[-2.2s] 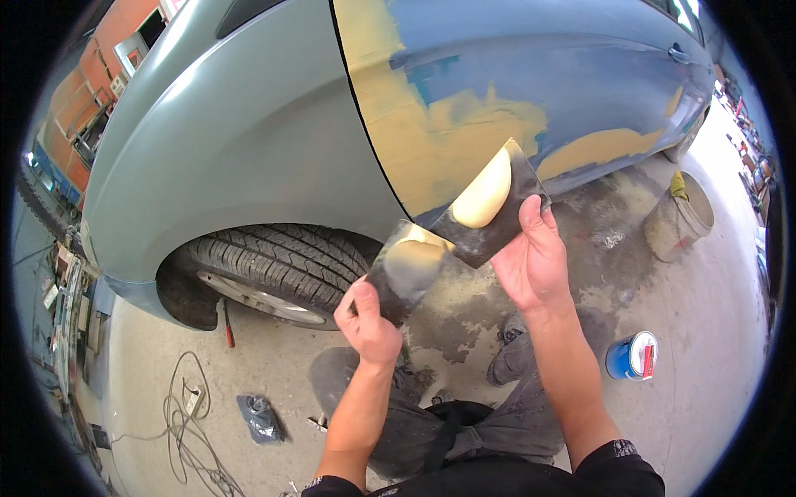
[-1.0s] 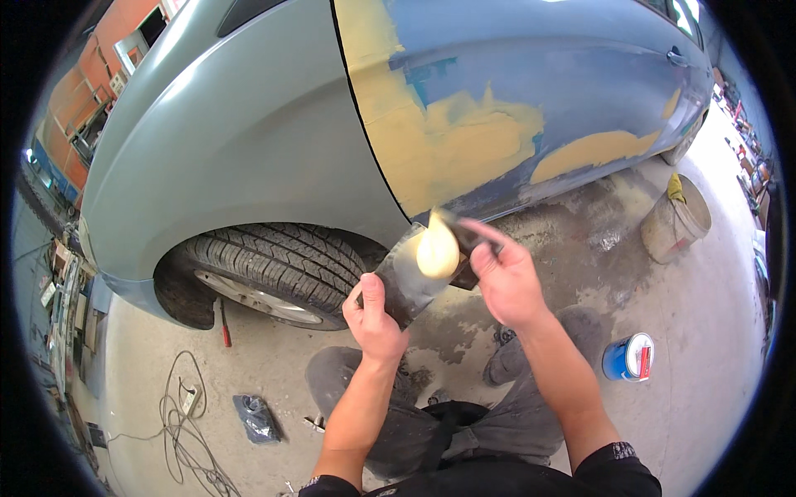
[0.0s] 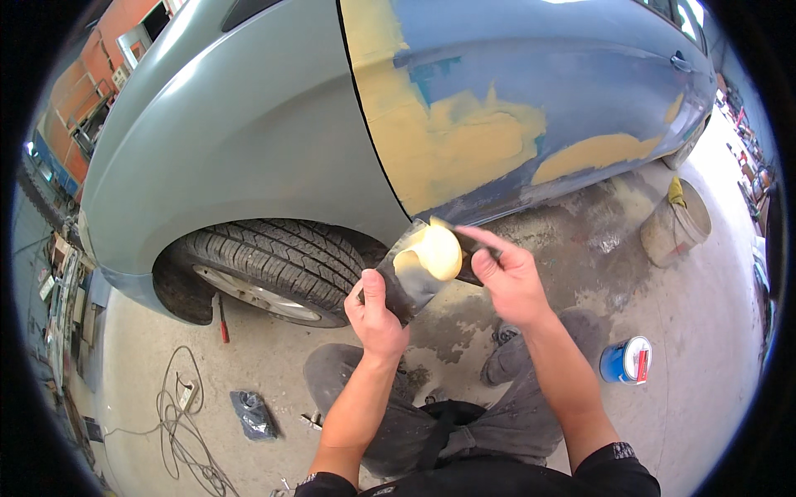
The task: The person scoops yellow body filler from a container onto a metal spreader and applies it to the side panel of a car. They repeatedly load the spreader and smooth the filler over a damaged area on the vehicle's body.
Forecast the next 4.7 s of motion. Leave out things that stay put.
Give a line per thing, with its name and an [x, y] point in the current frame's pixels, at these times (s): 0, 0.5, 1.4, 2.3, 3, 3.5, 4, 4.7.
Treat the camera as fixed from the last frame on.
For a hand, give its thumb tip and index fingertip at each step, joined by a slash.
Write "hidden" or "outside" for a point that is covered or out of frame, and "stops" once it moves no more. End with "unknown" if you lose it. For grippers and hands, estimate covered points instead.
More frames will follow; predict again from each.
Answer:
metal filler spreader: [415, 270] [415, 260] [419, 270] [403, 261] [419, 269] [410, 261] [417, 269] [392, 256]
dark metal filler spreader: [463, 252] [419, 301] [447, 263] [456, 235] [491, 215] [415, 271] [488, 212] [414, 299]
left hand: [362, 270]/[396, 270] [385, 285]/[394, 265] [402, 289]/[404, 268] [362, 269]/[388, 262] [362, 271]/[393, 276] [382, 281]/[394, 262] [360, 271]/[391, 277] [361, 285]/[376, 263]
right hand: [478, 249]/[462, 226] [434, 310]/[423, 291] [453, 277]/[444, 255] [468, 264]/[459, 239] [510, 216]/[488, 193] [437, 294]/[427, 270] [512, 211]/[493, 189] [429, 305]/[413, 286]

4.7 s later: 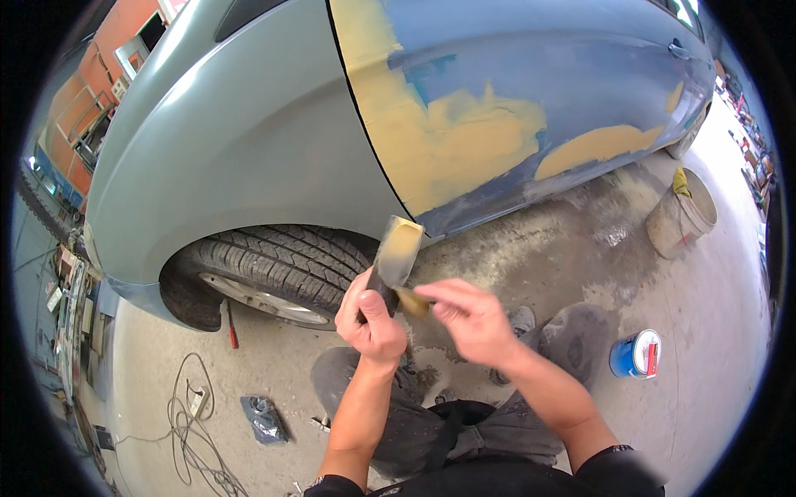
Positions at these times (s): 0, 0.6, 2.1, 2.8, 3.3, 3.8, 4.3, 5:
metal filler spreader: [394, 258] [403, 264] [400, 258] [420, 265] [406, 272] [411, 265] stops
dark metal filler spreader: [418, 301] [466, 243] [418, 297] [446, 243] [487, 205] [432, 254] [493, 206] [430, 273]
left hand: [364, 288]/[378, 266] [358, 276]/[388, 262] [371, 287]/[383, 265] [385, 280]/[395, 266] [356, 285]/[383, 275] [377, 285]/[391, 264] [360, 280]/[389, 281] [398, 291]/[404, 270]
right hand: [433, 306]/[417, 287] [474, 256]/[463, 235] [437, 294]/[424, 273] [459, 276]/[452, 249] [514, 205]/[493, 180] [452, 278]/[440, 256] [525, 203]/[501, 181] [442, 292]/[433, 267]

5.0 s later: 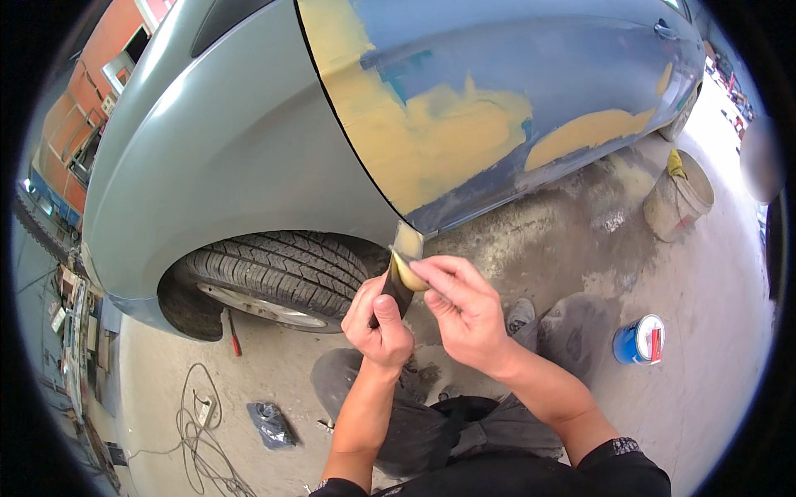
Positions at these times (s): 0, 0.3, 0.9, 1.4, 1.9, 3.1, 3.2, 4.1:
metal filler spreader: [400, 267] [369, 266] [397, 268] [396, 271] [398, 268] [394, 262] [392, 263] [406, 273]
dark metal filler spreader: [415, 272] [426, 268] [426, 243] [476, 207] [435, 245] [405, 293] [403, 296] [443, 241]
left hand: [384, 292]/[390, 271] [332, 301]/[347, 274] [360, 287]/[377, 269] [346, 290]/[375, 274] [361, 286]/[380, 266] [374, 286]/[381, 269] [368, 287]/[377, 268] [385, 295]/[393, 277]
right hand: [429, 291]/[418, 266] [445, 260]/[431, 238] [444, 272]/[434, 247] [506, 205]/[486, 180] [447, 272]/[437, 248] [420, 304]/[406, 281] [419, 304]/[406, 282] [447, 255]/[437, 233]

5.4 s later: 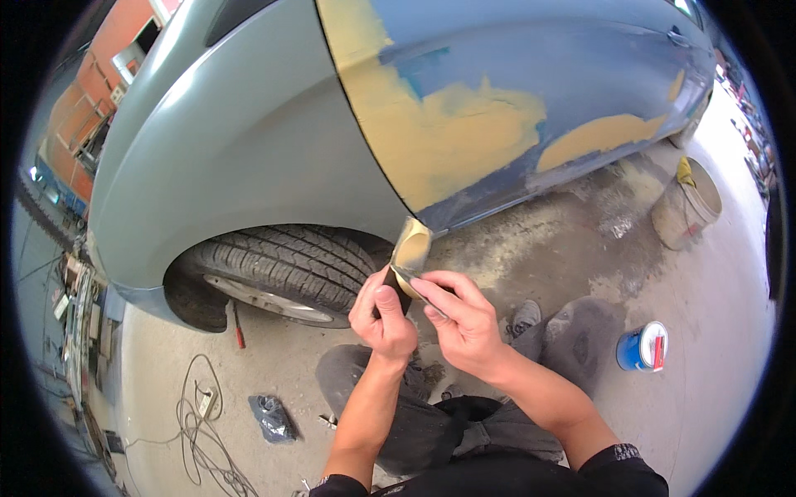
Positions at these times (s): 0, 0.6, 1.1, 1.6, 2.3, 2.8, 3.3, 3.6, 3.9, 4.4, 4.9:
metal filler spreader: [407, 261] [403, 266] [401, 257] [386, 273] [362, 271] [383, 263] [393, 271] [407, 270] [415, 266] [387, 263] [400, 260]
dark metal filler spreader: [417, 287] [458, 254] [412, 305] [441, 257] [473, 211] [422, 231] [480, 215] [458, 250] [447, 230] [480, 212] [441, 235]
left hand: [380, 284]/[388, 264] [353, 270]/[388, 267] [372, 285]/[381, 264] [334, 278]/[366, 263] [318, 292]/[342, 268] [341, 281]/[355, 267] [344, 295]/[373, 274] [353, 274]/[388, 266] [386, 287]/[397, 269] [340, 289]/[368, 266] [358, 278]/[383, 260]
right hand: [431, 305]/[417, 281] [461, 251]/[445, 234] [427, 312]/[415, 291] [450, 257]/[430, 235] [486, 211]/[461, 186] [440, 263]/[432, 232] [503, 211]/[482, 186] [460, 241]/[443, 221] [457, 252]/[447, 229] [501, 207]/[481, 187] [453, 263]/[443, 237]

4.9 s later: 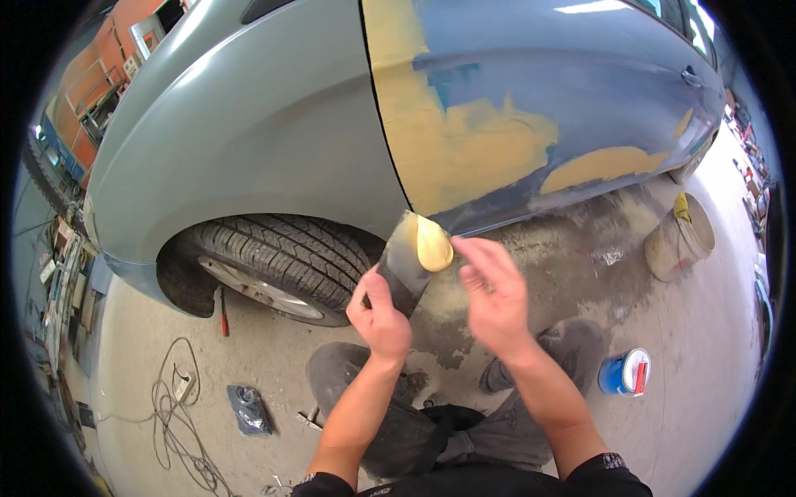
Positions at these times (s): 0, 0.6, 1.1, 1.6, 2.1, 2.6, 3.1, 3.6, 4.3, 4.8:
metal filler spreader: [409, 262] [426, 272] [420, 270] [402, 270] [413, 266] [391, 258] [421, 273] [455, 331] [415, 269] [463, 293]
dark metal filler spreader: [453, 242] [492, 218] [444, 262] [497, 215] [469, 250] [432, 287] [478, 276] [483, 275] [473, 282] [472, 242]
left hand: [366, 276]/[391, 261] [366, 271]/[397, 279] [401, 288]/[405, 267] [347, 287]/[381, 273] [377, 282]/[393, 269] [353, 286]/[373, 263] [365, 262]/[406, 260] [421, 275]/[451, 292] [361, 272]/[398, 257] [413, 274]/[455, 274]
right hand: [461, 270]/[454, 245] [516, 216]/[495, 191] [450, 279]/[444, 253] [524, 213]/[502, 189] [475, 254]/[464, 234] [453, 274]/[443, 251] [479, 257]/[461, 242] [503, 263]/[474, 263] [490, 263]/[473, 241] [477, 235]/[459, 238]

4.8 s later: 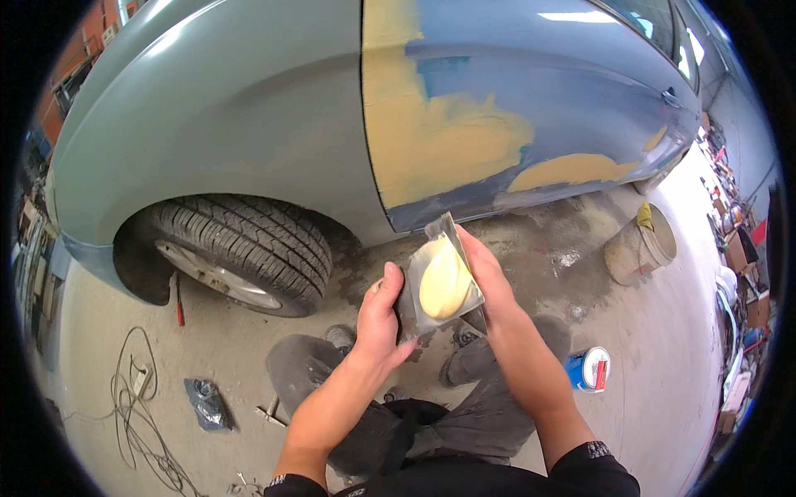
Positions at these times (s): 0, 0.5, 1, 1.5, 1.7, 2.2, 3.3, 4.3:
metal filler spreader: [435, 286] [392, 258] [382, 255] [352, 250] [398, 263] [393, 261] [374, 248] [391, 258]
dark metal filler spreader: [448, 234] [460, 254] [444, 254] [414, 280] [476, 205] [436, 233] [428, 249] [490, 201]
left hand: [384, 264]/[426, 266] [332, 256]/[371, 242] [333, 260]/[365, 254] [309, 284]/[335, 254] [332, 265]/[367, 266] [360, 280]/[371, 266] [320, 257]/[356, 243] [327, 260]/[372, 237]
right hand: [453, 227]/[433, 229] [472, 250]/[461, 232] [453, 278]/[443, 250] [435, 278]/[421, 257] [510, 207]/[493, 180] [443, 256]/[437, 230] [441, 284]/[417, 260] [520, 203]/[506, 176]

